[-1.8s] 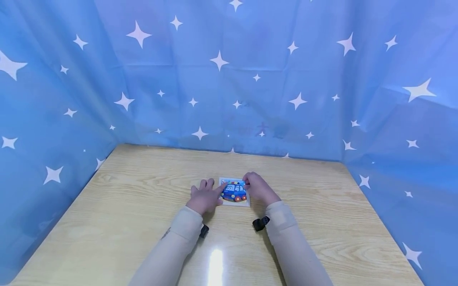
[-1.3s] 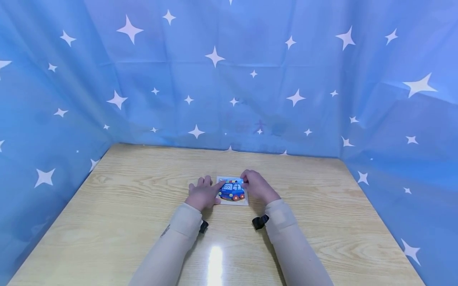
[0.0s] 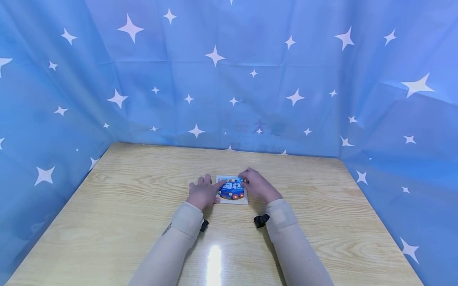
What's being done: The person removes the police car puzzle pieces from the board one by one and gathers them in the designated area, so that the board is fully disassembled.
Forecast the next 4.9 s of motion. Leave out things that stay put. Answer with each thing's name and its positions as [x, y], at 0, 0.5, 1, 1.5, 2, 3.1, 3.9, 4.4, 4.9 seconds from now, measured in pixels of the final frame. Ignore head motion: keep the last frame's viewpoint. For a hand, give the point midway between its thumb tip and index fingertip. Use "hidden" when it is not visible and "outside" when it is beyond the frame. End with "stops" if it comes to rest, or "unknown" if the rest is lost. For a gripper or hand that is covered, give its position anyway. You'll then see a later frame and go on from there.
light blue corner puzzle piece: [240, 180] [239, 180] [241, 180] [241, 180] [241, 181] [244, 179] [265, 174] [275, 177] [284, 180]
right hand: [245, 181] [244, 181] [245, 182] [245, 182] [245, 181] [250, 179] [273, 175] [282, 177] [291, 180]

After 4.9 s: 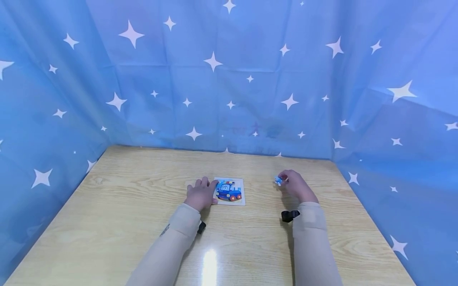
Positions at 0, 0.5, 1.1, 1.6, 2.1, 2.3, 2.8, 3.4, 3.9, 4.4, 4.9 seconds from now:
light blue corner puzzle piece: [279, 181] [284, 184] [288, 184] stops
right hand: [286, 181] [291, 184] [296, 185] [298, 181] [260, 174] [245, 177] [237, 184] stops

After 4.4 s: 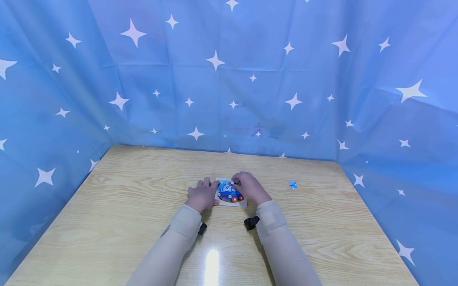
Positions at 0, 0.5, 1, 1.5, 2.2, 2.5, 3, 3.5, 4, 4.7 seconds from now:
puzzle piece with police siren: [232, 183] [233, 182] [241, 179] [249, 178] [258, 177] [261, 177] [267, 177] [271, 179] [275, 182] [276, 183]
right hand: [237, 184] [239, 183] [249, 180] [257, 179] [266, 178] [269, 178] [275, 179] [280, 180] [283, 183] [295, 179]

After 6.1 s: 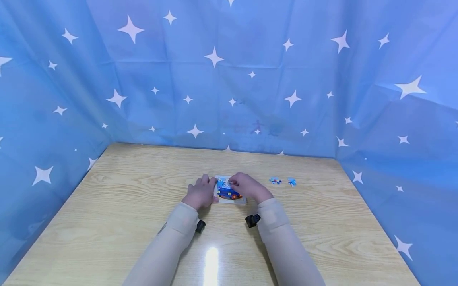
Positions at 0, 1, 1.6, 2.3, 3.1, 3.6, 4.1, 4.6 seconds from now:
light blue corner puzzle piece with white mark: [221, 181] [221, 181] [221, 181] [221, 181] [221, 181] [226, 177] [232, 174] [239, 172]
right hand: [234, 185] [232, 183] [229, 179] [229, 180] [229, 179] [233, 176] [240, 172] [246, 170]

